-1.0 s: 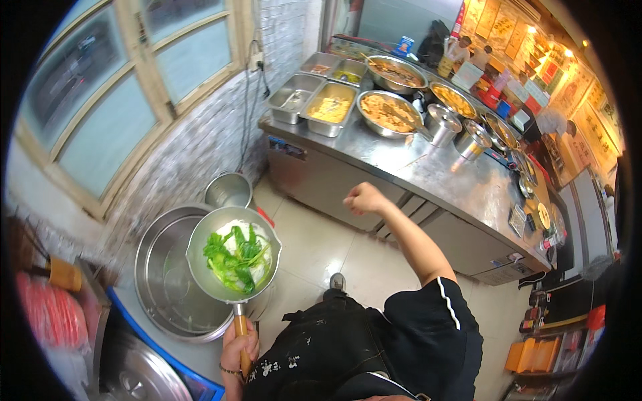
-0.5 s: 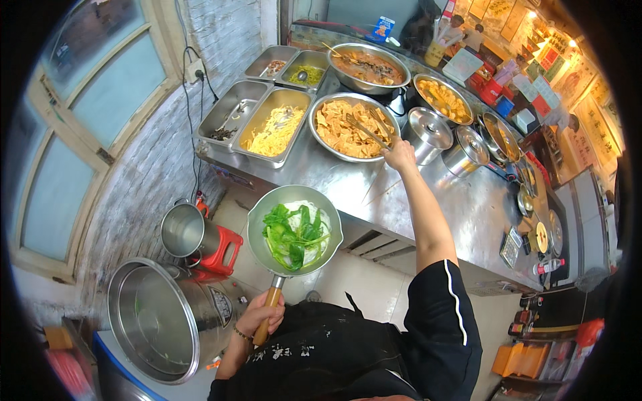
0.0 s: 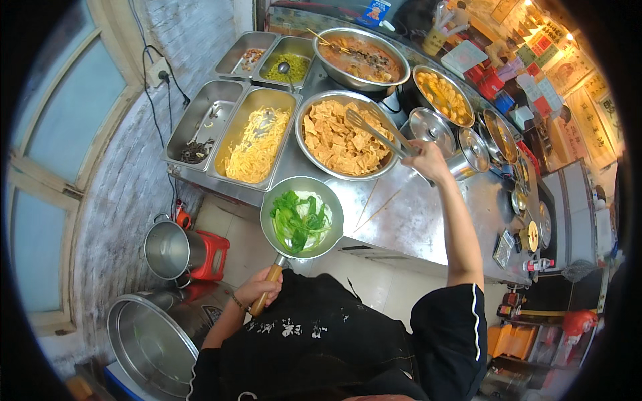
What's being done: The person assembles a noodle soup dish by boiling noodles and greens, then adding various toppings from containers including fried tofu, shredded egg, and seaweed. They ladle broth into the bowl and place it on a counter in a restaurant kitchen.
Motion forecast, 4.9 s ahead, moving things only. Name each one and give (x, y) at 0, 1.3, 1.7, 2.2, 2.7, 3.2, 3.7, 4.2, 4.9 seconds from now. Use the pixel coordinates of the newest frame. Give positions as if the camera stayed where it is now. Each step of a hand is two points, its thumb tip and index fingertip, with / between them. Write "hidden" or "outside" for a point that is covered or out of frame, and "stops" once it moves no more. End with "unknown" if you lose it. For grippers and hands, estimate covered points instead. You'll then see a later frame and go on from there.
wooden-handled saucepan with noodles and greens: (302, 219) (304, 208) (307, 186) (224, 209) (181, 227) (193, 211) (201, 188) (169, 221) (164, 218)
metal tongs: (386, 139) (390, 145) (370, 169) (293, 135) (259, 148) (264, 145) (221, 165) (210, 131) (215, 131)
portion of fried tofu skin pieces: hidden (351, 137) (315, 177) (227, 200) (183, 219) (194, 204) (203, 182) (171, 214) (166, 211)
portion of yellow shredded egg: hidden hidden hidden hidden (238, 156) (233, 149) (183, 182) (168, 214) (162, 212)
left hand: (281, 287)/(280, 281) (294, 289)/(287, 283) (298, 273)/(291, 267) (249, 297)/(243, 292) (218, 306)/(212, 302) (219, 292)/(213, 289) (223, 272)/(218, 269) (206, 293)/(202, 290) (199, 292)/(195, 287)
right hand: (405, 164)/(409, 146) (405, 164)/(401, 155) (404, 191)/(395, 166) (326, 145)/(326, 135) (295, 151)/(297, 150) (303, 152)/(304, 152) (289, 165)/(279, 144) (243, 135)/(251, 124) (241, 133)/(241, 135)

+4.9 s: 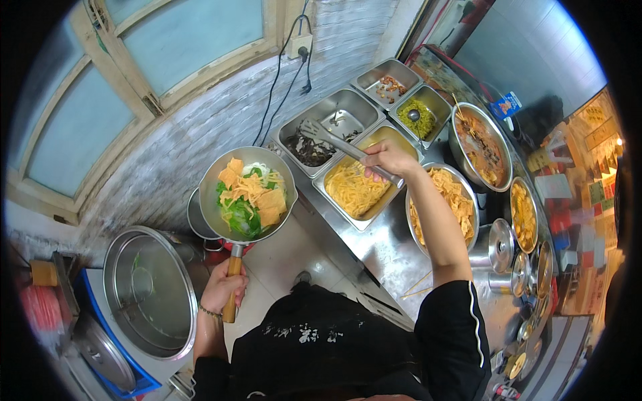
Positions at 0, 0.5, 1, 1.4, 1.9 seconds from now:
wooden-handled saucepan with noodles and greens: (248, 195) (306, 172) (378, 193) (417, 220) (442, 235)
metal tongs: (346, 148) (382, 172) (447, 223) (452, 241) hidden
round steel pot lid: (501, 246) (501, 246) (501, 246) (497, 242) (489, 291)
portion of fried tofu skin pieces: (254, 190) (314, 170) (385, 196) (424, 221) (447, 237)
portion of yellow shredded egg: (248, 187) (301, 168) (376, 188) (409, 212) (428, 226)
portion of dark seaweed strips: (307, 143) (324, 156) (376, 195) (417, 218) (438, 233)
left hand: (245, 281)/(243, 274) (280, 254)/(278, 248) (321, 260)/(322, 254) (368, 287)/(370, 280) (405, 303)/(405, 299)
right hand: (363, 162)/(361, 163) (417, 209)/(414, 192) (440, 240)/(447, 247) (491, 242)/(495, 241) (477, 291)/(480, 280)

